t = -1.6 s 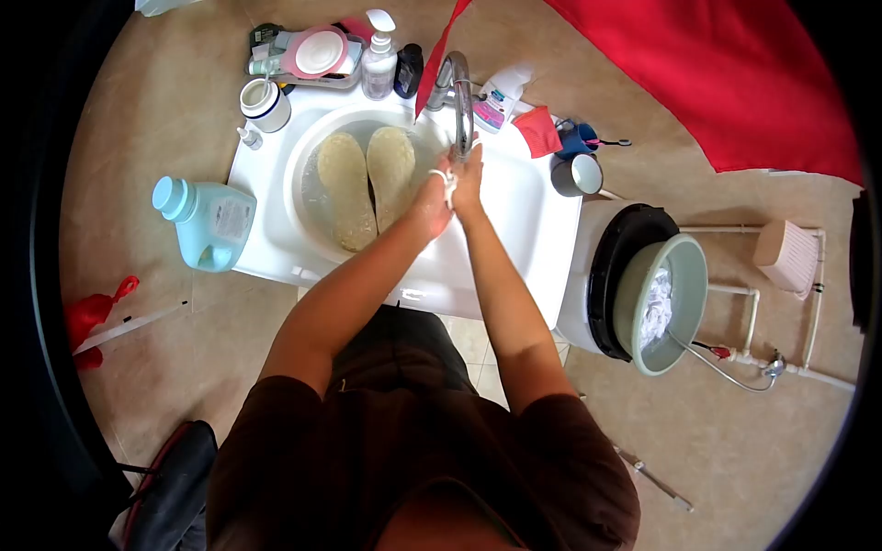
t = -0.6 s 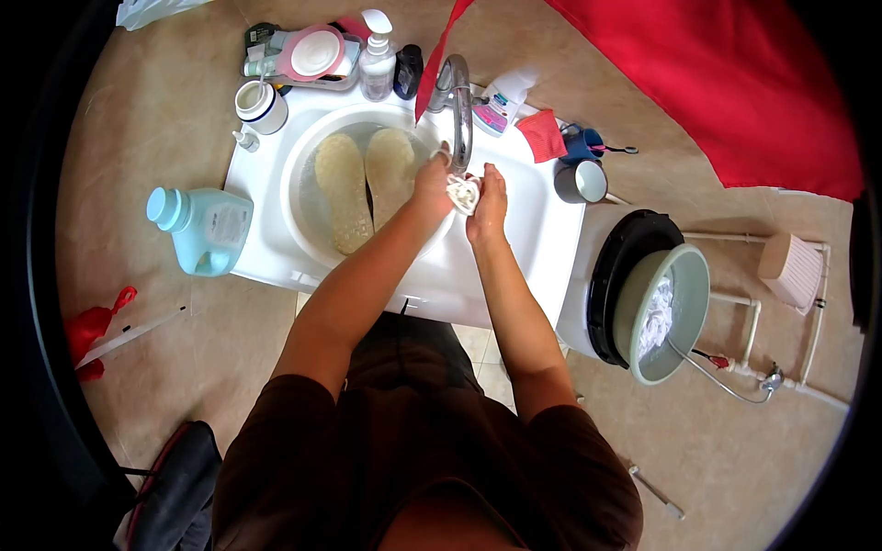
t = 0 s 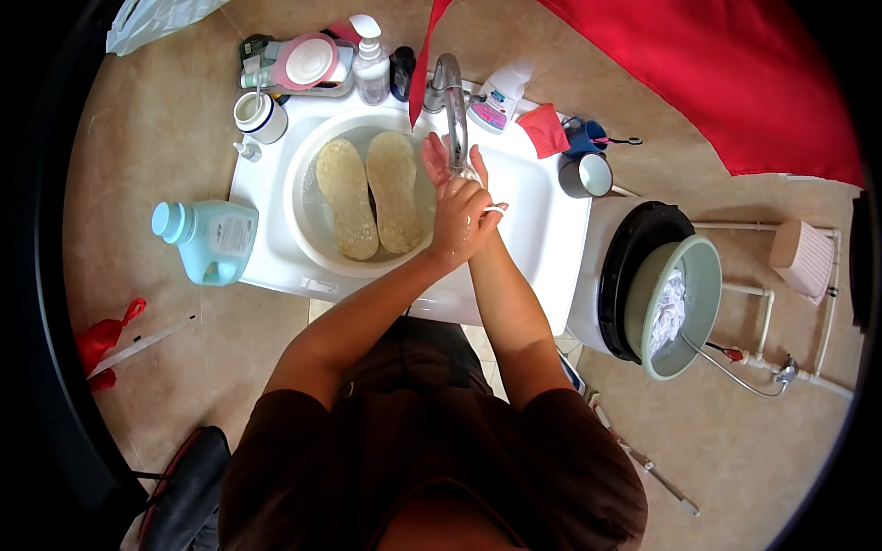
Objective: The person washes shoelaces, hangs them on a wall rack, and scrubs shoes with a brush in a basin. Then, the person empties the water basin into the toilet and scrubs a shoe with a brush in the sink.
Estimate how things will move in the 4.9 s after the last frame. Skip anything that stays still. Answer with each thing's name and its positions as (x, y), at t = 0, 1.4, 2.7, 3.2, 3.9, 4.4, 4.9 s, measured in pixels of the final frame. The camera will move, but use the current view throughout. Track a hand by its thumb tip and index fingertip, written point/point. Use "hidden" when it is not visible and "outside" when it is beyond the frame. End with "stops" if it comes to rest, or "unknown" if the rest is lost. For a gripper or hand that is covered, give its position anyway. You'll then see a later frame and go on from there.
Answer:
white shoelaces: (473, 182) (473, 204) hidden hidden (439, 181) (424, 205) (339, 276)
left hand: (496, 212)/(487, 205) (482, 203)/(471, 168) (467, 164)/(456, 137) (472, 173)/(459, 145) (387, 146)/(403, 148) (387, 193)/(411, 193) (325, 281)/(328, 269)
right hand: (481, 148)/(447, 134) (473, 162)/(446, 151) (470, 153)/(442, 143) (474, 151)/(445, 139) (452, 155)/(441, 145) (429, 160)/(419, 175) (333, 258)/(318, 244)

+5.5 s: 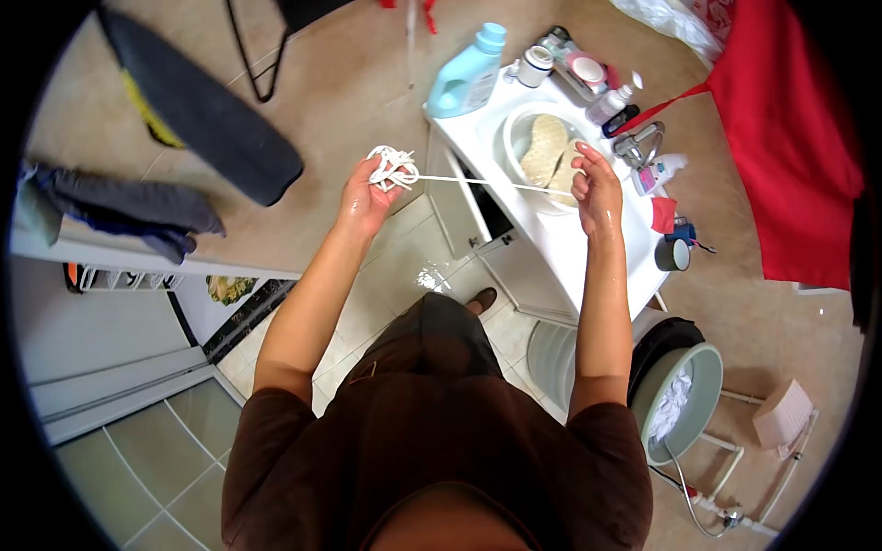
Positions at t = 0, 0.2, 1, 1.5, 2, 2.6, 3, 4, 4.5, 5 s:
white shoelaces: (394, 168) (369, 197) (331, 284) (315, 285) (279, 261) (186, 309) (161, 301) (42, 210) hidden hidden
left hand: (377, 157)/(387, 153) (355, 177)/(370, 175) (266, 303)/(269, 301) (228, 314)/(229, 309) (193, 295)/(198, 291) (243, 315)/(247, 297) (141, 316)/(154, 304) (47, 289)/(54, 287) (28, 256)/(33, 241) unknown
right hand: (585, 163)/(577, 146) (491, 196)/(497, 175) (429, 267)/(429, 252) (475, 261)/(471, 247) (424, 214)/(416, 200) (161, 331)/(138, 286) (138, 333)/(118, 287) unknown

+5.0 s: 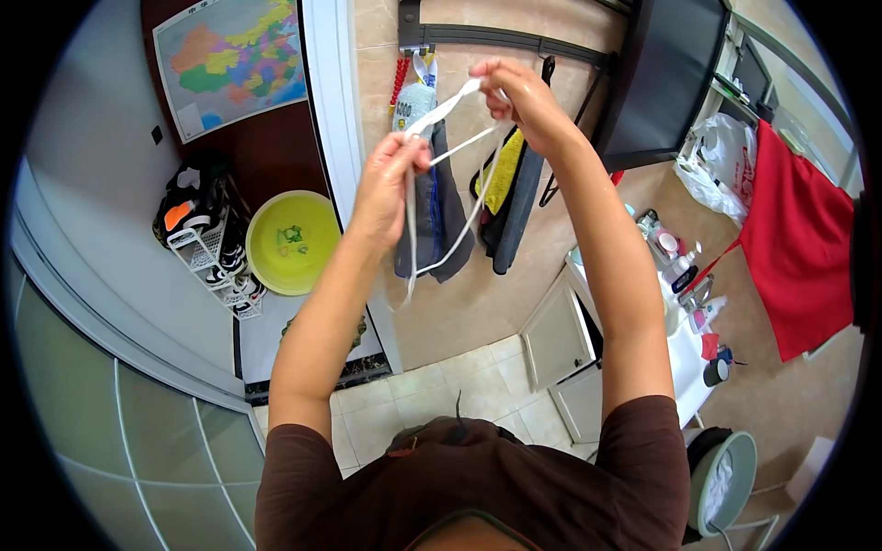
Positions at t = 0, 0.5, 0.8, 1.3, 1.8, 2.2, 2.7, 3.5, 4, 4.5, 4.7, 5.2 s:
white shoelaces: (438, 116) (415, 251) (419, 269) (409, 139) (415, 121) (417, 156) (441, 173) hidden hidden hidden hidden hidden
left hand: (414, 141)/(423, 145) (431, 208)/(428, 221) (428, 248)/(423, 258) (406, 72)/(401, 67) (401, 45)/(397, 47) (396, 115)/(384, 100) (510, 299)/(521, 285) (660, 315)/(658, 308) (654, 333)/(652, 308) (657, 302)/(656, 311) (654, 304)/(652, 315) (651, 311)/(642, 315)
right hand: (486, 82)/(472, 76) (455, 215)/(447, 206) (461, 158)/(460, 152) (431, 168)/(429, 159) (434, 194)/(431, 186) (474, 247)/(471, 243) (588, 354)/(588, 355) (683, 380)/(684, 378) (679, 328)/(683, 321) (664, 303)/(662, 314) (660, 303)/(663, 305) (663, 299)/(668, 301)

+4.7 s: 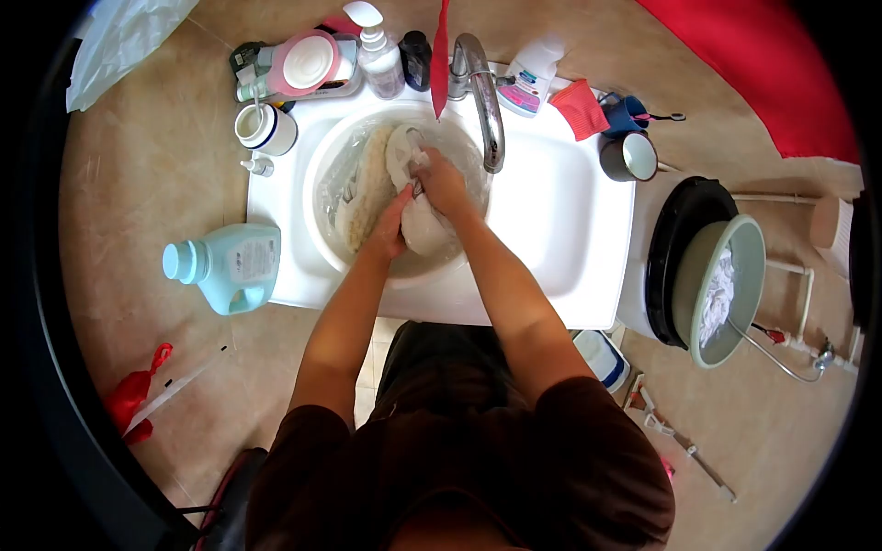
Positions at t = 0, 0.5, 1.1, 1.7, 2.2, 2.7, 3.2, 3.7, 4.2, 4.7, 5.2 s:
white sneaker with cream sole: (418, 193) (423, 198) (427, 186) (422, 192) (418, 198) (418, 215) (414, 207) (417, 210) (414, 217) (413, 223) (407, 220)
light green scrub brush: hidden hidden hidden hidden hidden (441, 156) (433, 186) (409, 165) (416, 160) (429, 177) (422, 178)
left hand: (408, 186)/(424, 188) (415, 199)/(411, 195) (418, 186)/(419, 176) (427, 207)/(402, 190) (418, 216)/(394, 197) (397, 201)/(407, 207) (408, 217)/(409, 209) (425, 241)/(403, 206) (415, 241)/(404, 212) (404, 228)/(404, 219) (387, 206)/(396, 208)
right hand: (416, 166)/(427, 147) (415, 152)/(429, 131) (424, 168)/(423, 169) (428, 182)/(430, 188) (433, 177)/(427, 156) (432, 178)/(437, 164) (448, 198)/(433, 183) (427, 177)/(428, 164) (432, 185)/(410, 165) (432, 195)/(431, 189) (428, 189)/(426, 180)

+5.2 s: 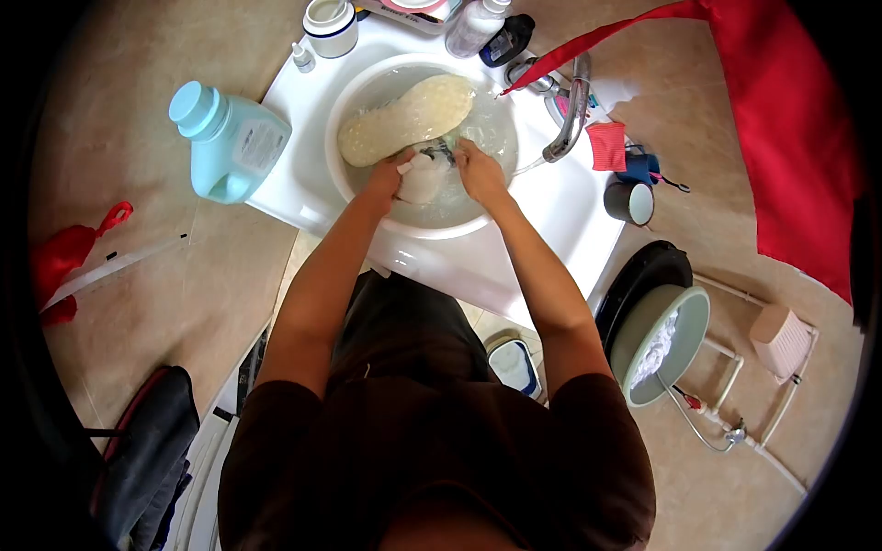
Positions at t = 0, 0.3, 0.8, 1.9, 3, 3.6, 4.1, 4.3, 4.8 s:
white sneaker with cream sole: (427, 172) (440, 153) (439, 150) (437, 149) (427, 148) (461, 164) (496, 203) (523, 194) (584, 276)
white sneaker with cream sole: (405, 121) (405, 121) (405, 121) (405, 121) (405, 121) (405, 121) (405, 121) (405, 121) (432, 122)
light green scrub brush: (459, 141) (408, 176) (416, 177) (424, 160) (473, 140) (507, 165) (541, 194) (554, 212) (610, 298)
left hand: (416, 151)/(419, 157) (399, 149)/(416, 154) (394, 152)/(416, 158) (402, 158)/(423, 168) (413, 156)/(435, 168) (444, 169)/(441, 154) (478, 222)/(471, 194) (454, 200)/(451, 181) (415, 174)/(419, 130)
right hand: (461, 152)/(459, 144) (423, 204)/(415, 176) (436, 190)/(433, 165) (429, 193)/(432, 158) (470, 157)/(476, 142) (506, 146)/(477, 164) (509, 235)/(546, 195) (523, 265)/(571, 212) (596, 307)/(602, 284)

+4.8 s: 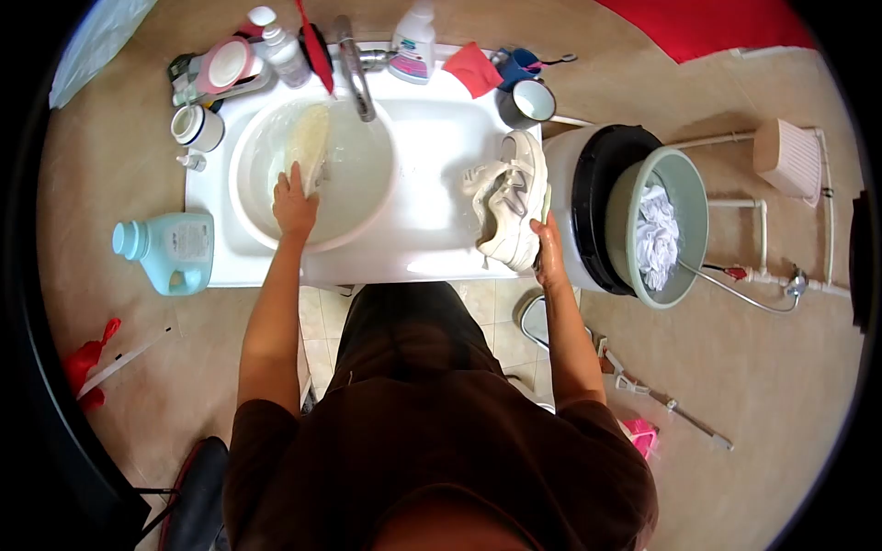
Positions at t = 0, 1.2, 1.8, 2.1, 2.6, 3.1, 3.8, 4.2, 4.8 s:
white sneaker with cream sole: (307, 149) (326, 170) (328, 165) (325, 161) (317, 166) (320, 161) (314, 164) (329, 159) (327, 171)
light green scrub brush: (546, 207) (540, 180) (317, 165) (299, 200) (316, 125) (337, 139) (286, 175) (305, 151) (315, 161)
left hand: (313, 198)/(293, 163) (294, 170)/(315, 160) (289, 179)/(313, 167) (286, 178)/(307, 173) (289, 181)/(287, 182) (316, 189)/(288, 168) (317, 199)/(289, 184) (301, 197)/(285, 171) (306, 198)/(299, 179)
right hand: (531, 223)/(534, 198) (524, 210)/(545, 178) (327, 182)/(322, 168) (317, 213)/(301, 195) (317, 137)/(315, 124) (335, 149)/(338, 143) (301, 179)/(294, 167) (313, 166)/(308, 153) (327, 169)/(327, 163)

